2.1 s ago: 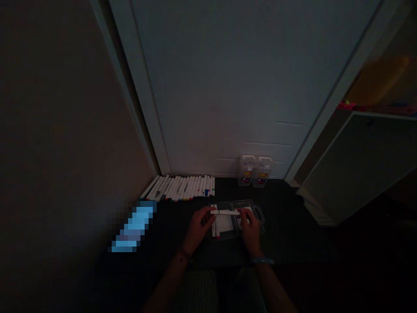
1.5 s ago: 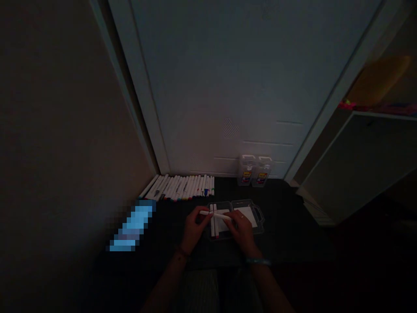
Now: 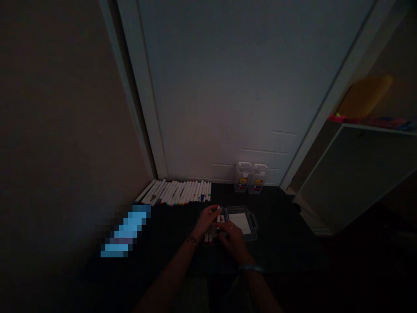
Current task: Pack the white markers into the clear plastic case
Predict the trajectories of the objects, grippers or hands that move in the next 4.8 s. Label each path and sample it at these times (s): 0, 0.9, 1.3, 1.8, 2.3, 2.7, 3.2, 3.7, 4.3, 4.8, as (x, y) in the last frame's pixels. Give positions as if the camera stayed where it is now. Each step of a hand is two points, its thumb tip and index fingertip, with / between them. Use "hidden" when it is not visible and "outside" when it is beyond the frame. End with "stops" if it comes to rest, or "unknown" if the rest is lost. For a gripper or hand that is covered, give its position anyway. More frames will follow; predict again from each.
white marker with reddish end: (219, 219) (229, 223) (229, 221) (225, 220) (225, 223) (230, 215) (222, 221) (211, 226) stops
left hand: (222, 209)/(221, 208) (226, 214)/(229, 217) (222, 211)/(224, 208) (220, 211)/(220, 204) (218, 208)/(219, 204) (209, 206)/(213, 203) (210, 219)/(213, 210) stops
right hand: (220, 234)/(214, 226) (230, 224)/(228, 219) (232, 224)/(233, 223) (227, 228)/(227, 224) (225, 230)/(221, 221) (231, 223)/(228, 215) (224, 227)/(221, 218) (217, 237)/(212, 224) (214, 239)/(212, 227) (211, 242)/(212, 230)

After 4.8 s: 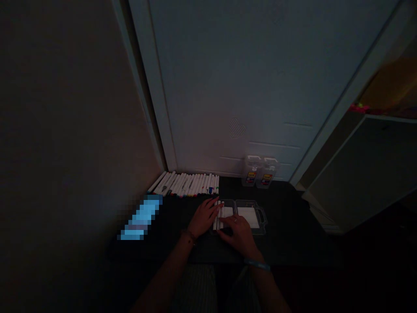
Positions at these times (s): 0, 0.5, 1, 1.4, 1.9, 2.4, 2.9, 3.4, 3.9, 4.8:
right hand: (220, 231)/(220, 220) (225, 227)/(221, 220) stops

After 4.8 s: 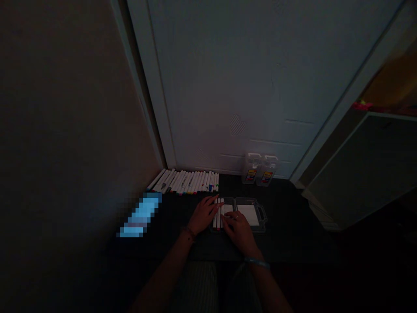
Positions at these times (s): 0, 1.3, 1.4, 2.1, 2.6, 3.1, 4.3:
white marker with green band: (217, 182) (217, 182) (217, 182) (217, 182) (217, 182) (218, 181) (229, 182)
left hand: (218, 208)/(224, 203) (216, 206)/(220, 196) (213, 204)/(217, 194) (213, 205)/(219, 198) (211, 199)/(214, 194) (221, 186)/(220, 183) (220, 189)/(220, 188)
right hand: (226, 222)/(221, 218) (226, 223)/(221, 216) (224, 224)/(220, 213) (219, 233)/(214, 227) (234, 221)/(225, 215) (239, 217)/(230, 212) (246, 212)/(239, 208)

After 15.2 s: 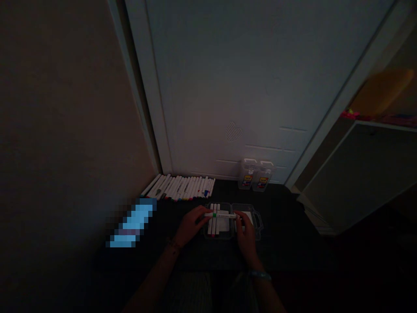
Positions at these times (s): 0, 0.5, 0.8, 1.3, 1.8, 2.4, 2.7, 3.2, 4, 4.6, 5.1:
white marker with green band: (222, 216) (221, 216) (220, 215) (227, 226) (232, 229) (225, 214) (225, 220) (230, 223) (231, 214) (227, 211) (221, 220)
left hand: (210, 217)/(213, 213) (209, 217)/(212, 215) (209, 217)/(211, 214) (230, 229)/(228, 225) (236, 229)/(234, 227) (214, 200)/(216, 203) (216, 206)/(219, 209) (222, 213)/(226, 216) (218, 211)/(219, 218) (214, 207)/(217, 204) (215, 209)/(221, 206)
right hand: (239, 218)/(234, 213) (239, 218)/(234, 214) (236, 219)/(233, 213) (225, 228)/(221, 219) (226, 228)/(222, 224) (232, 222)/(228, 213) (230, 227)/(227, 223) (232, 227)/(229, 224) (247, 219)/(240, 216) (241, 220)/(238, 214) (223, 231)/(220, 224)

